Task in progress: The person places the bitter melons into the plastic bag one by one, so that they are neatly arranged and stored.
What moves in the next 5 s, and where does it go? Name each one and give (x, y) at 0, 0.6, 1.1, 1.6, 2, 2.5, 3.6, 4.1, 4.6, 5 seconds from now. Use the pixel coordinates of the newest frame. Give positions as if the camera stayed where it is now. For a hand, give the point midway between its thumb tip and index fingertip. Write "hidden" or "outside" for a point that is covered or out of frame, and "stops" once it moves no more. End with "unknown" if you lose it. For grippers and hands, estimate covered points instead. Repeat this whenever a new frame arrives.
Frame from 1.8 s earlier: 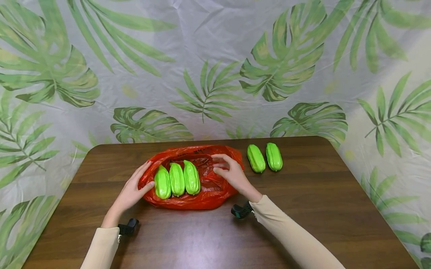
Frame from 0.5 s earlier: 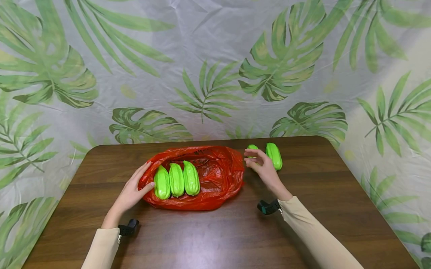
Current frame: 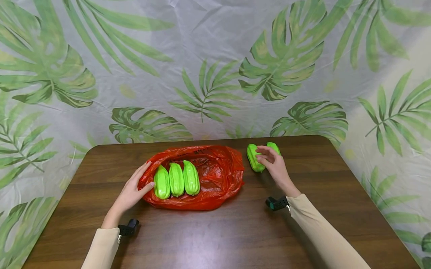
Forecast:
green bitter melon: (274, 154) (274, 154) (274, 154) (273, 157) (273, 156) (275, 157) (271, 156) (262, 156) (255, 157) (249, 158)
right hand: (260, 151) (270, 149) (274, 150) (275, 151) (275, 152) (278, 152) (276, 152) (267, 151) (259, 153) (254, 154)

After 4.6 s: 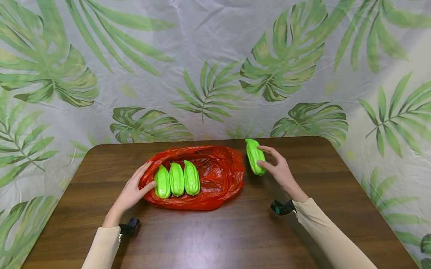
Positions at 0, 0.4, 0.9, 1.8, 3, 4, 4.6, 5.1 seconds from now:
green bitter melon: (255, 157) (249, 159) (235, 162) (216, 168) (206, 177) stops
right hand: (260, 153) (254, 155) (240, 158) (220, 164) (209, 172) (215, 166) (224, 159) (235, 154)

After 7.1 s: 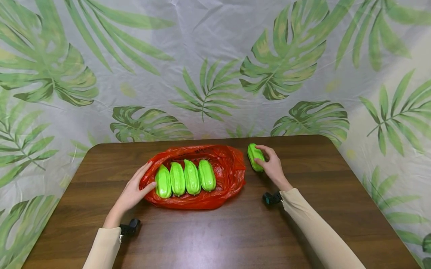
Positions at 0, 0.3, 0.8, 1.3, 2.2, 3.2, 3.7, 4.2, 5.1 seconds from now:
green bitter melon: (256, 158) (256, 157) (257, 157) (259, 157) (258, 156) (243, 157) (235, 160) (228, 165) (222, 171)
right hand: (257, 153) (255, 154) (257, 154) (260, 153) (263, 150) (250, 151) (242, 154) (234, 159) (227, 164)

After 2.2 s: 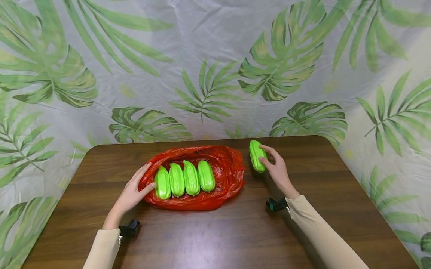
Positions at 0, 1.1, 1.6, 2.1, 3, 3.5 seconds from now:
green bitter melon: (257, 156) (242, 157) (234, 160) (227, 165) (221, 172) (220, 174)
right hand: (261, 151) (249, 152) (241, 155) (233, 159) (226, 165) (224, 168)

